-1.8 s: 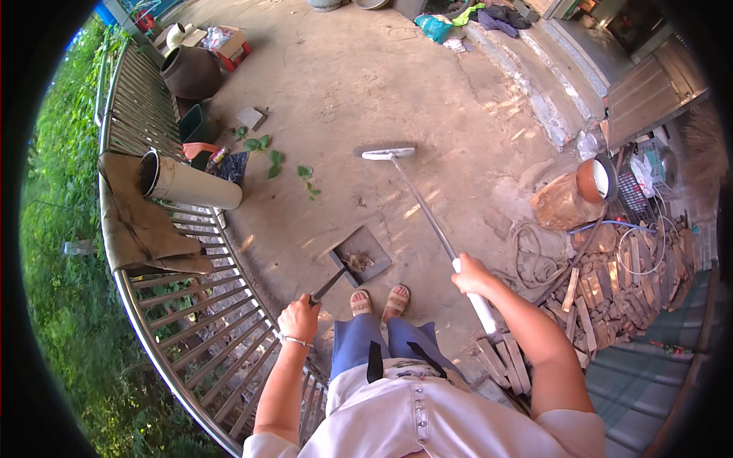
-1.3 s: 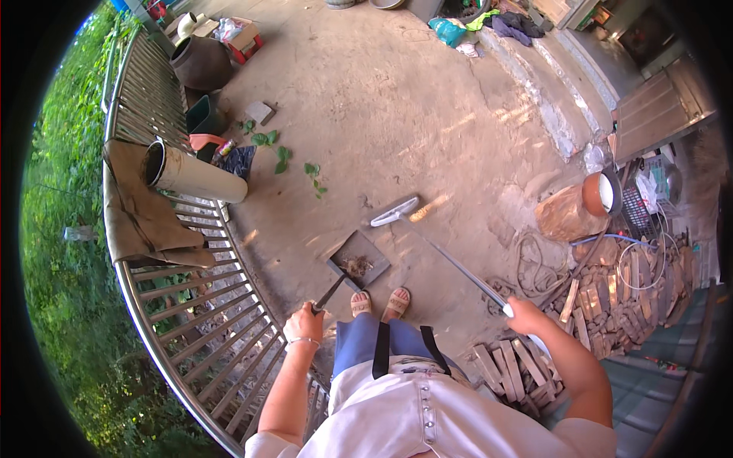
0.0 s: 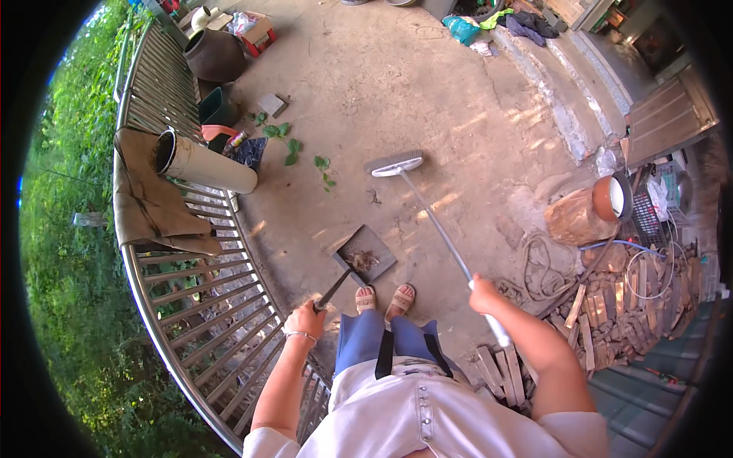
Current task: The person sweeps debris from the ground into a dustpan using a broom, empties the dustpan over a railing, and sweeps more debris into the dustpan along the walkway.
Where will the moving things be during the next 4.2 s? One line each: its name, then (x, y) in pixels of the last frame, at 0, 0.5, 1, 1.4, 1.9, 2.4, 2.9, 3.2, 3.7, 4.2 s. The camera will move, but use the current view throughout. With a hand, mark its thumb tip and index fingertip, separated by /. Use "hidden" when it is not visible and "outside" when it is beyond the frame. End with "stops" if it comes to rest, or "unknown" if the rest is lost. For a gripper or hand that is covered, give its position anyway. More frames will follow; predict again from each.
long-handled broom with white grip: (436, 224) (457, 249) (456, 284) (452, 289) (414, 312) (450, 312) (396, 326) (389, 313) (383, 321) (490, 256)
dark long-handled dustpan: (363, 256) (366, 259) (370, 257) (366, 258) (358, 260) (346, 267) (318, 274) (316, 275) (325, 278) (379, 255)
left hand: (324, 311)/(314, 309) (325, 312)/(314, 309) (322, 308)/(310, 307) (327, 314)/(320, 307) (329, 312)/(328, 308) (299, 312)/(293, 309) (286, 326)/(278, 321) (286, 328)/(282, 320) (283, 324)/(277, 318) (308, 277)/(301, 279)
right hand: (478, 291)/(478, 279) (534, 297)/(534, 285) (484, 338)/(486, 326) (504, 365)/(504, 358) (438, 376)/(442, 371) (465, 389)/(466, 383) (422, 373)/(418, 373) (427, 386)/(427, 381) (411, 367)/(414, 370) (482, 336)/(481, 333)

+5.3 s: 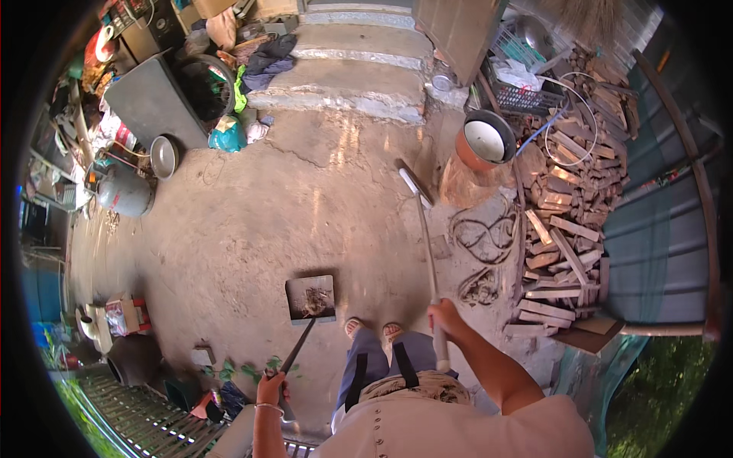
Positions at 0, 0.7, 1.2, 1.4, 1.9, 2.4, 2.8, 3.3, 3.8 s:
long-handled broom with white grip: (429, 254) (446, 280) (443, 302) (431, 302) (463, 316) (388, 306) (417, 284) (361, 284) (382, 171)
left hand: (283, 374)/(279, 375) (281, 367)/(278, 367) (287, 375)/(283, 376) (288, 380)/(284, 380) (290, 381)/(285, 381) (291, 381)/(287, 381) (297, 381)/(291, 379) (296, 381)/(290, 379) (293, 390)/(292, 389)
right hand: (429, 310)/(432, 314) (433, 327)/(435, 329) (447, 368)/(449, 366) (413, 336)/(414, 341) (461, 360)/(463, 365) (382, 335)/(387, 339) (425, 332)/(427, 336) (383, 309)/(394, 314) (406, 217)/(410, 220)

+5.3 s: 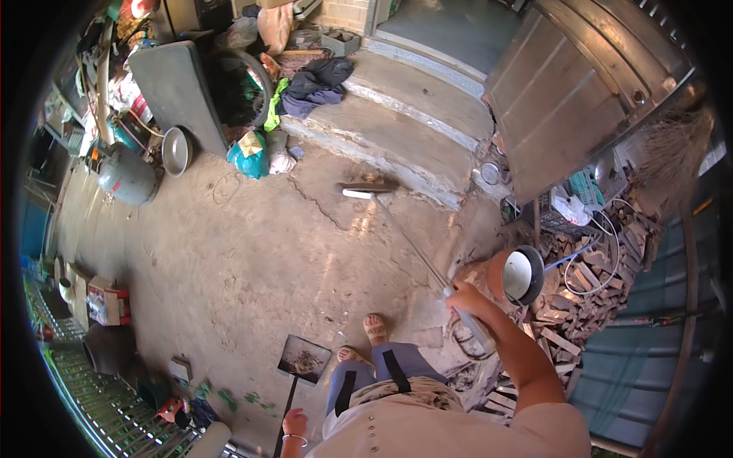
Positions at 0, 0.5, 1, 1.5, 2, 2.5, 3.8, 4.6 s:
long-handled broom with white grip: (417, 252) (447, 267) (431, 279) (446, 276) (435, 316) (478, 290) (372, 331) (433, 156)
left hand: (302, 416)/(300, 410) (309, 417)/(309, 411) (305, 410)/(304, 404) (310, 415)/(310, 409) (309, 412)/(310, 405) (303, 415)/(303, 409) (309, 404)/(310, 401) (303, 375)/(306, 376)
right hand: (450, 303)/(450, 301) (469, 317)/(470, 318) (439, 312)/(439, 317) (434, 317)/(435, 318) (465, 350)/(461, 350) (460, 316)/(459, 320) (362, 357)/(365, 359) (437, 180)/(435, 174)

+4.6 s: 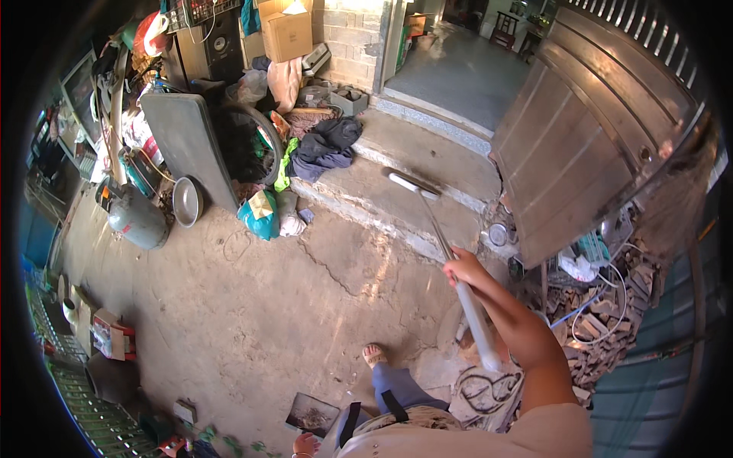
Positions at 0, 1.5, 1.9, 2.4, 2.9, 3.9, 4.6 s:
long-handled broom with white grip: (443, 244) (383, 280) (386, 263) (404, 271) (404, 260) (396, 291) (347, 287)
left hand: (313, 434)/(315, 435) (348, 454)/(347, 451) (341, 419)/(339, 414) (341, 440)/(340, 438) (342, 422)/(340, 418) (354, 445)/(351, 441) (352, 448)/(351, 444)
right hand: (446, 269)/(445, 262) (412, 299)/(401, 285) (403, 283)/(399, 268) (434, 295)/(428, 278) (424, 278)/(417, 267) (407, 318)/(406, 298) (365, 306)/(362, 287)

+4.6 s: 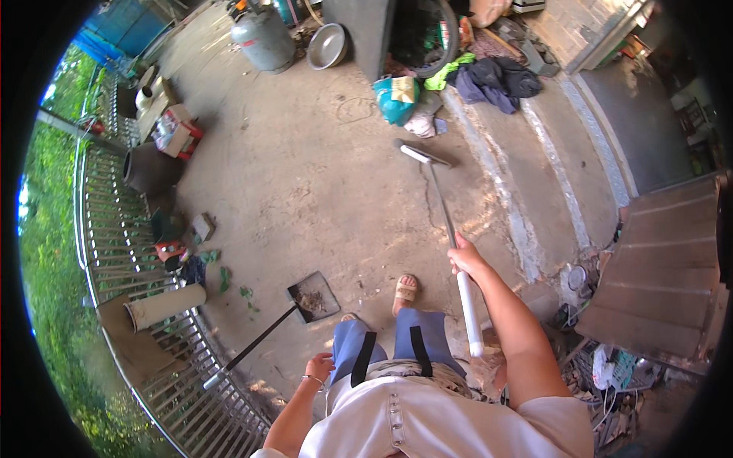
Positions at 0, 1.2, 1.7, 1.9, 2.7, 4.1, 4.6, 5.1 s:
long-handled broom with white grip: (448, 223) (416, 334) (448, 351) (453, 352) (386, 379) (328, 404) (333, 374) (334, 383)
dark long-handled dustpan: (313, 298) (304, 307) (310, 304) (310, 305) (302, 308) stops
left hand: (330, 361)/(332, 355) (235, 376)/(222, 366) (228, 366)/(224, 361) (228, 366)/(223, 361) (233, 366)/(228, 364) stops
right hand: (451, 253)/(458, 233) (408, 357)/(425, 339) (448, 389)/(461, 369) (440, 370)/(440, 368) (384, 403)/(384, 406) (347, 422)/(338, 420) (331, 392)/(334, 394) (342, 415)/(345, 410)

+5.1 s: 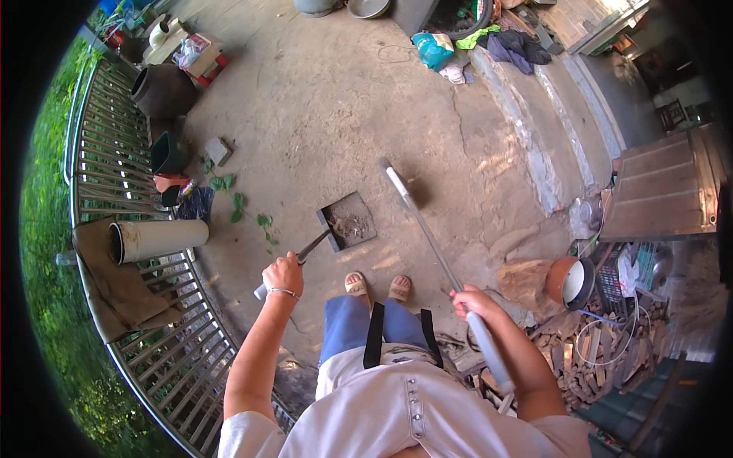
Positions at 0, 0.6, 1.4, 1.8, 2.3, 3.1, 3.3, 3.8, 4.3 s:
long-handled broom with white grip: (440, 258) (421, 263) (401, 283) (426, 244) (406, 287) (385, 321) (388, 332) (410, 322) (359, 352)
dark long-handled dustpan: (346, 222) (348, 224) (340, 244) (343, 258) (343, 283) (324, 315) (323, 320) (307, 342) (299, 347)
left hand: (299, 264)/(290, 263) (295, 272)/(287, 270) (278, 297)/(266, 296) (281, 327)/(270, 328) (279, 340)/(267, 341) (275, 354)/(267, 353) (274, 357)/(265, 354) (270, 385)/(260, 385) (277, 402)/(270, 401)
right hand: (454, 301)/(453, 296) (445, 297)/(443, 294) (421, 313)/(423, 313) (443, 282)/(445, 275) (427, 319)/(431, 321) (406, 349)/(409, 347) (425, 363)/(427, 360) (418, 355)/(421, 348) (397, 366)/(394, 365)

